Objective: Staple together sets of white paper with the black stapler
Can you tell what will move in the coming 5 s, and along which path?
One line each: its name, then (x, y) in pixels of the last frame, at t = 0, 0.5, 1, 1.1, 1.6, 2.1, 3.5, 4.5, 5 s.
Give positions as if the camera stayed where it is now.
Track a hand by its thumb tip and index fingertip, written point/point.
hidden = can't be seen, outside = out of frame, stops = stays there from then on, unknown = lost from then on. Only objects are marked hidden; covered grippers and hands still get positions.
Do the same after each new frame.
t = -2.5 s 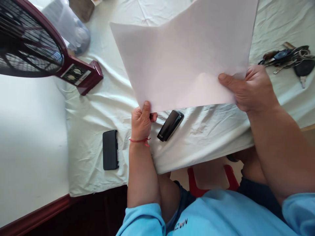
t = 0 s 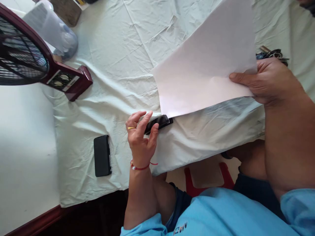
stack of white paper: (209, 66) (209, 64) (209, 62) (203, 62) (192, 61) (191, 62) (187, 66) (183, 67) (188, 72)
black stapler: (157, 124) (151, 127) (151, 127) (151, 127) (176, 136) (173, 136) stops

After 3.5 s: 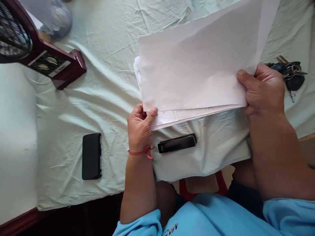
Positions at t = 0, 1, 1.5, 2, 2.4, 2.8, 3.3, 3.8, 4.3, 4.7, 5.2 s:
stack of white paper: (202, 67) (198, 68) (201, 74) (200, 77) (198, 79) (194, 78) (193, 78) (195, 76) (199, 77) (200, 72) (201, 67)
left hand: (159, 105)/(152, 107) (153, 100)/(146, 119) (153, 103)/(154, 112) (155, 103)/(155, 112) (157, 104)/(151, 120) (159, 105)/(149, 123) (156, 104)/(152, 120) (161, 115)/(154, 113) (156, 106)/(151, 116) (158, 109)/(151, 110) (158, 112)/(151, 108)
right hand: (236, 71)/(237, 68) (234, 74)/(234, 67) (234, 75)/(234, 69) (232, 75)/(230, 73) (231, 77)/(228, 74) (227, 78)/(224, 78) (227, 79)/(224, 78) (228, 77)/(227, 77) (231, 75)/(230, 70) (231, 73)/(232, 68) (235, 73)/(234, 66)

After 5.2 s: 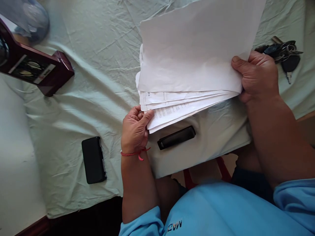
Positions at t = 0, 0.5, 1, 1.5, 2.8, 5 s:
stack of white paper: (194, 56) (191, 44) (187, 50) (188, 57) (172, 64) (213, 42)
black stapler: (176, 138) (176, 138) (176, 138) (176, 138) (176, 138) (170, 126)
left hand: (155, 108)/(148, 106) (146, 110)/(139, 105) (144, 111)/(132, 108) (138, 112)/(129, 113) (144, 105)/(146, 104) (168, 131)/(174, 122)
right hand: (229, 59)/(228, 51) (240, 61)/(236, 46) (239, 73)/(231, 62) (227, 83)/(227, 66) (219, 82)/(218, 82) (234, 66)/(238, 63)

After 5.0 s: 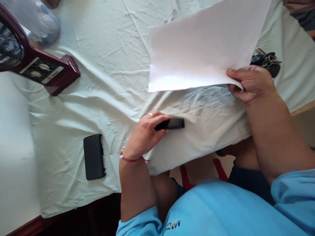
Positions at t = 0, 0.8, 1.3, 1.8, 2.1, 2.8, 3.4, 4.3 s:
stack of white paper: (207, 51) (204, 65) (202, 66) (203, 63) (204, 62) (186, 68) (192, 62) (191, 55)
black stapler: (168, 124) (143, 112) (144, 113) (148, 113) (159, 119) (164, 128) stops
left hand: (166, 128)/(172, 120) (142, 118)/(143, 104) (144, 119)/(148, 106) (152, 110)/(152, 106) (158, 113)/(160, 117) (150, 103)/(144, 110) (152, 102)/(146, 111) (141, 97)/(139, 108)
right hand: (225, 71)/(228, 69) (226, 76)/(231, 74) (222, 78)/(226, 77) unknown

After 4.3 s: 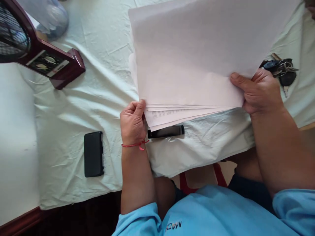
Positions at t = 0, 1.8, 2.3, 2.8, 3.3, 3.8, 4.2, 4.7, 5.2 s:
stack of white paper: (202, 58) (186, 78) (182, 121) (190, 95) (192, 64) (195, 65) (213, 72) (212, 72) (221, 71)
black stapler: (166, 132) (166, 132) (166, 132) (166, 132) (166, 132) (166, 132) (166, 132) (160, 124) (152, 123)
right hand: (233, 76)/(231, 70) (223, 89)/(223, 81) (223, 99)/(214, 91) unknown

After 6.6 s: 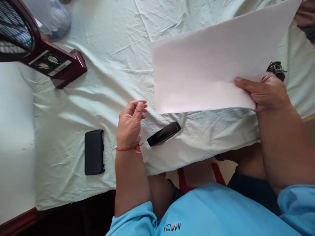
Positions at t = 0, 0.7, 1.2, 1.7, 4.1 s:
stack of white paper: (217, 67) (206, 72) (204, 71) (208, 64) (182, 99)
left hand: (149, 100)/(150, 104) (163, 105)/(154, 114) (152, 100)/(146, 111) (156, 102)/(151, 112) (134, 99)/(143, 102)
right hand: (235, 80)/(237, 73) (233, 79)/(234, 74) (231, 80)/(231, 74) (233, 77)/(234, 73) (236, 86)/(223, 89)

